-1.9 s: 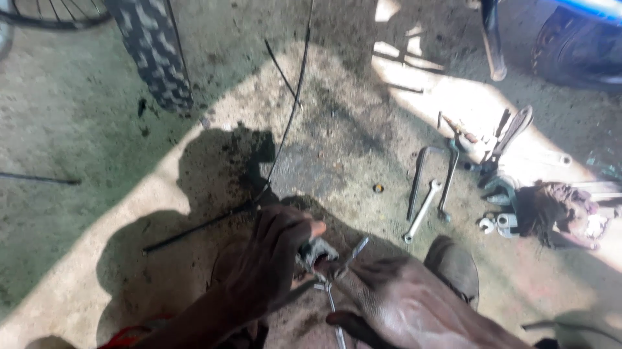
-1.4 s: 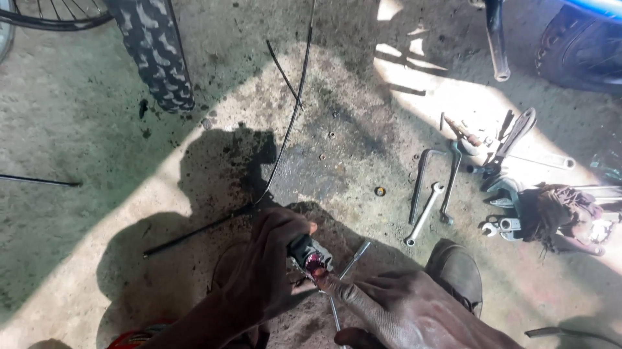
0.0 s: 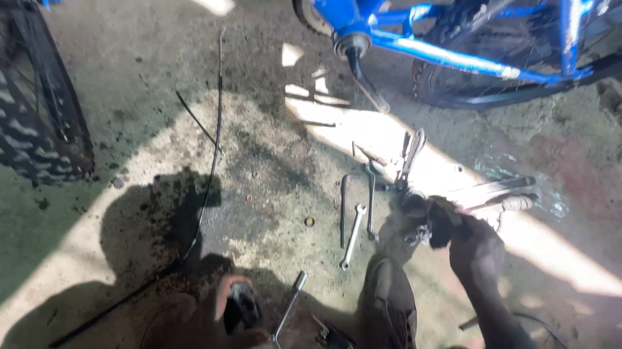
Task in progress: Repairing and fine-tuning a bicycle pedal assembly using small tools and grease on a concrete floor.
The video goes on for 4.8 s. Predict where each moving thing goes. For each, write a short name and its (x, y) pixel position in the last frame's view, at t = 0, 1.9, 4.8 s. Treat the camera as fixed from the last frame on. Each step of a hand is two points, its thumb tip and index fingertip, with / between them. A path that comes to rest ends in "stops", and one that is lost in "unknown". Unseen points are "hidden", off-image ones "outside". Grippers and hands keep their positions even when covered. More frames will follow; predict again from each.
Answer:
black bicycle pedal with orange reflector: (241, 305) hidden (161, 330)
left hand: (260, 329)/(250, 286) (291, 335)/(308, 297) (127, 298)/(174, 291)
right hand: (453, 222)/(452, 226) (308, 326)/(308, 333) (266, 186)/(266, 179)

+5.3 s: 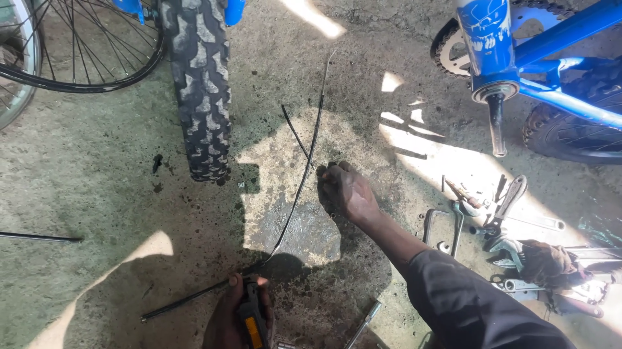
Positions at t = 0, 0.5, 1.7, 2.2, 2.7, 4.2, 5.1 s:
black bicycle pedal with orange reflector: (252, 315) (259, 315) (349, 299) (350, 314) (348, 313) (342, 314) (368, 311)
left hand: (226, 280)/(265, 281) (233, 282)/(274, 281) (351, 317)/(341, 290) (361, 328)/(348, 301) (352, 322)/(347, 307) (345, 320)/(336, 299) (368, 319)/(348, 314)
right hand: (335, 164)/(341, 182) (336, 191)/(336, 201) (388, 318)/(389, 314) (380, 320)/(379, 313) (368, 305)/(373, 306) (376, 323)/(369, 310) (391, 335)/(375, 315)

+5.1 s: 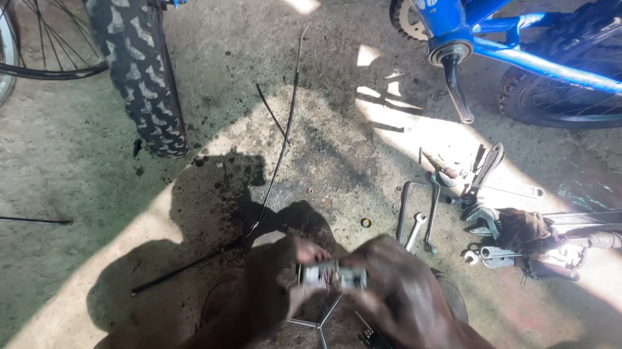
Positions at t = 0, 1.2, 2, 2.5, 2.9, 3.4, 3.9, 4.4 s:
black bicycle pedal with orange reflector: (330, 275) (315, 262) (254, 250) (277, 260) (333, 264) (338, 263) (328, 264) (334, 281)
left hand: (332, 284)/(309, 278) (312, 273)/(295, 268) (256, 272)/(243, 252) (271, 280)/(263, 261) (325, 284)/(318, 263) (332, 284)/(330, 259) (313, 266)/(326, 243) (326, 282)/(330, 264)
right hand: (348, 296)/(338, 280) (356, 278)/(359, 245) (341, 207)/(342, 204) (521, 225)/(526, 221) (523, 237)/(527, 232) (528, 226)/(539, 232) (541, 229)/(544, 232) (394, 265)/(389, 264)

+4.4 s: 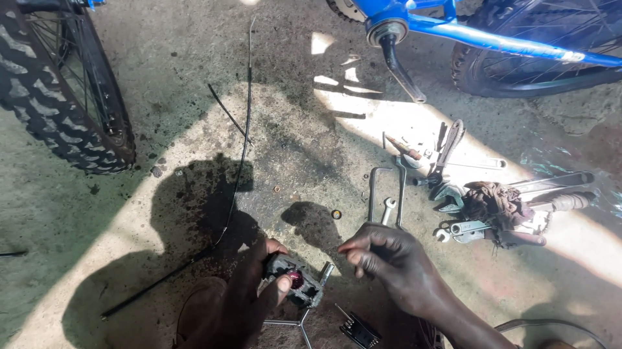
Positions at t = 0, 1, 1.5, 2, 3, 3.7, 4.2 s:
black bicycle pedal with orange reflector: (294, 281) (300, 269) (296, 265) (300, 261) (297, 273) (300, 285) (304, 291)
small metal cone nut: hidden (341, 272) (338, 268) (332, 266) (312, 269) (316, 274) hidden
left hand: (285, 283)/(289, 263) (300, 288)/(291, 261) (300, 279)/(286, 259) (304, 280)/(287, 251) (309, 289)/(301, 269) (307, 297)/(300, 284) (307, 293)/(293, 273)
right hand: (352, 257)/(347, 257) (347, 279)/(346, 266) (344, 271)/(338, 263) (335, 283)/(329, 263) (325, 279)/(322, 272) (328, 281)/(325, 277) (323, 285)/(321, 287)

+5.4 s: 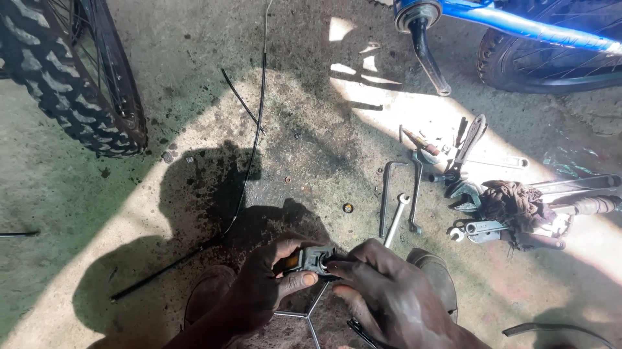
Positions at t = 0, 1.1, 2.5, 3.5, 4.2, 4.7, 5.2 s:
black bicycle pedal with orange reflector: (313, 262) (316, 264) (318, 262) (334, 268) (325, 274) (272, 245) (262, 246)
small metal cone nut: (325, 262) hidden hidden (334, 267) (324, 273) (272, 241) (262, 244)
left hand: (314, 282)/(321, 254) (318, 282)/(324, 264) (320, 281)/(326, 256) (322, 288)/(325, 250) (318, 284)/(314, 255) (274, 264)/(270, 231) (267, 267)/(260, 235)
right hand: (336, 288)/(336, 272) (329, 291)/(337, 269) (333, 284)/(346, 270) (333, 287)/(343, 259) (333, 309)/(336, 263) (412, 224)/(424, 215) (414, 146)/(417, 160)

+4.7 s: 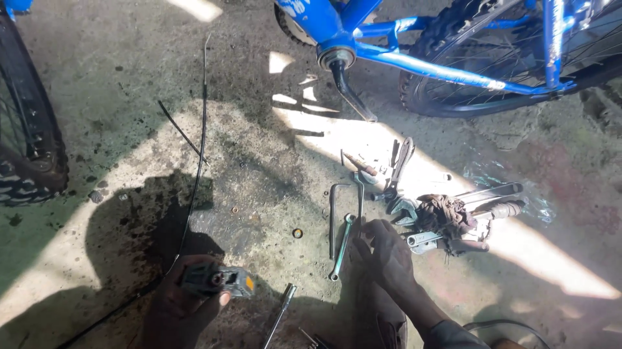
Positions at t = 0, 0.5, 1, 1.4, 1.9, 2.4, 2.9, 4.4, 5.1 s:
black bicycle pedal with orange reflector: (218, 282) (206, 285) (209, 291) (204, 286) (263, 268) (266, 276) (265, 280) stops
small metal cone nut: (217, 278) (206, 283) (210, 288) (204, 285) (264, 267) (273, 275) (274, 280) (270, 286) (268, 282)
small dark Allen key: (342, 156) (342, 156) (352, 175) (362, 193) (378, 221) (271, 280) hidden (289, 287) (318, 276)
left hand: (220, 302)/(215, 267) (213, 307)/(203, 273) (215, 312)/(203, 275) (208, 308)/(199, 274) (266, 289)/(260, 259) (273, 296)/(268, 267) (276, 301)/(272, 273) (270, 306)/(262, 274) (272, 302)/(256, 272)
right hand: (356, 243)/(366, 233) (351, 169)/(355, 182) (342, 165)/(348, 171) (431, 197)/(436, 191) (397, 233)/(392, 225) (303, 293)/(288, 281) (292, 329)/(282, 287) (327, 309)/(316, 290) (343, 282)/(342, 268)

